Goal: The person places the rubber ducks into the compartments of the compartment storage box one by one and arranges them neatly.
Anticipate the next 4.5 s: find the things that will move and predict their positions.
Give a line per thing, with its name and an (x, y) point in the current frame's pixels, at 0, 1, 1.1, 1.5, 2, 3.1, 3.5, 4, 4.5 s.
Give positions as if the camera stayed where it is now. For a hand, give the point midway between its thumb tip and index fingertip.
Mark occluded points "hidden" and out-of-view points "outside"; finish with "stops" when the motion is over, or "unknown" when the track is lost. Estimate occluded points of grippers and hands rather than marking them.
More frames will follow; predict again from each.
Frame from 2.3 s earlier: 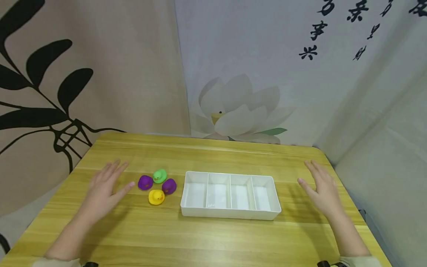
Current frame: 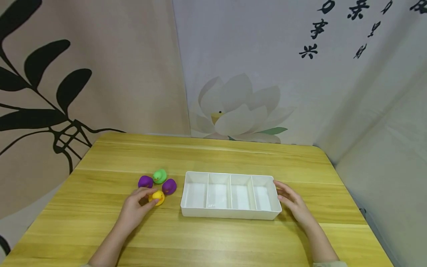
yellow rubber duck: (157, 197) (160, 193) (161, 192) (169, 189) (186, 187) (221, 188) (233, 187) (250, 189) (259, 187)
left hand: (154, 195) (157, 190) (158, 190) (167, 187) (181, 185) (219, 185) (231, 186) (248, 187) (257, 186)

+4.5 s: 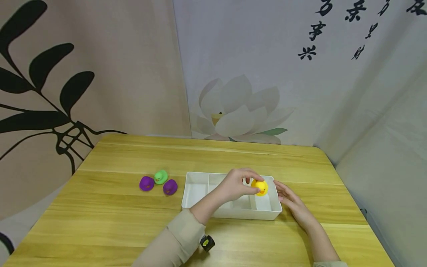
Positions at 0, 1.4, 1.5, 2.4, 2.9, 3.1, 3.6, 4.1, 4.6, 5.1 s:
yellow rubber duck: (260, 187) (263, 192) (263, 192) (262, 197) stops
left hand: (258, 185) (262, 190) (262, 191) (261, 195) (261, 196) (261, 195) (262, 192) (261, 188) (251, 186) (228, 184)

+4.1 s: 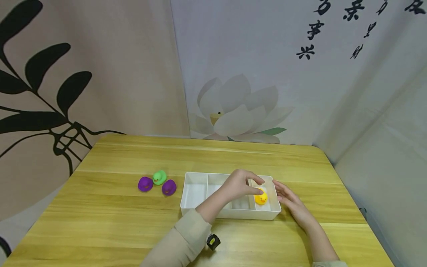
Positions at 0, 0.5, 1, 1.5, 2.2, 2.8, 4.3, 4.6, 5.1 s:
left hand: (260, 188) (249, 186) (227, 184) (199, 178) (164, 176) (146, 174) (142, 182) (141, 179) (145, 177)

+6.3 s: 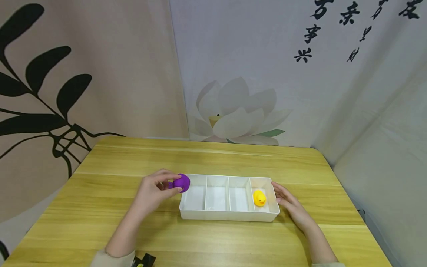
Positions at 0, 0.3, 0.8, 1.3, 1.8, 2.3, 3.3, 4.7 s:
purple rubber duck: (181, 183) (191, 184) (211, 187) (227, 189) (237, 192) (239, 193) (237, 195) (238, 198)
left hand: (178, 183) (188, 185) (209, 189) (225, 189) (235, 191) (238, 193) stops

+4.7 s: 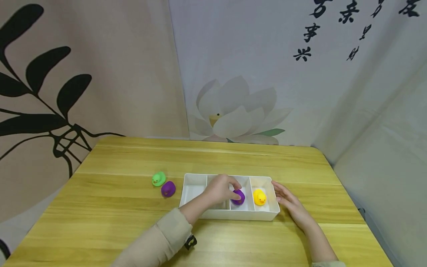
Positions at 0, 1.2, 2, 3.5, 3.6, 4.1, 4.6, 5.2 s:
left hand: (237, 194) (205, 187) (168, 175) (154, 177) (154, 177) (153, 176) (154, 175) (159, 173)

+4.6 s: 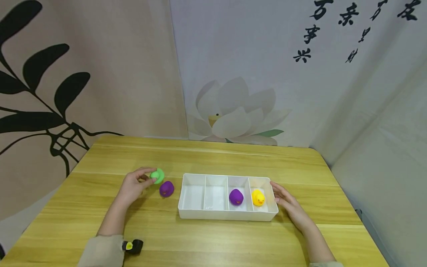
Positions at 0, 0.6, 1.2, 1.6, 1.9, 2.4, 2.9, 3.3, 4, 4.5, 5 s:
green rubber duck: (157, 176) (162, 174) (176, 175) (190, 179) (197, 182) (208, 187) (214, 191) (215, 193) (215, 195) stops
left hand: (153, 174) (157, 173) (172, 175) (187, 179) (194, 182) (205, 187) (211, 191) (213, 193) (214, 194) (214, 196) (214, 197)

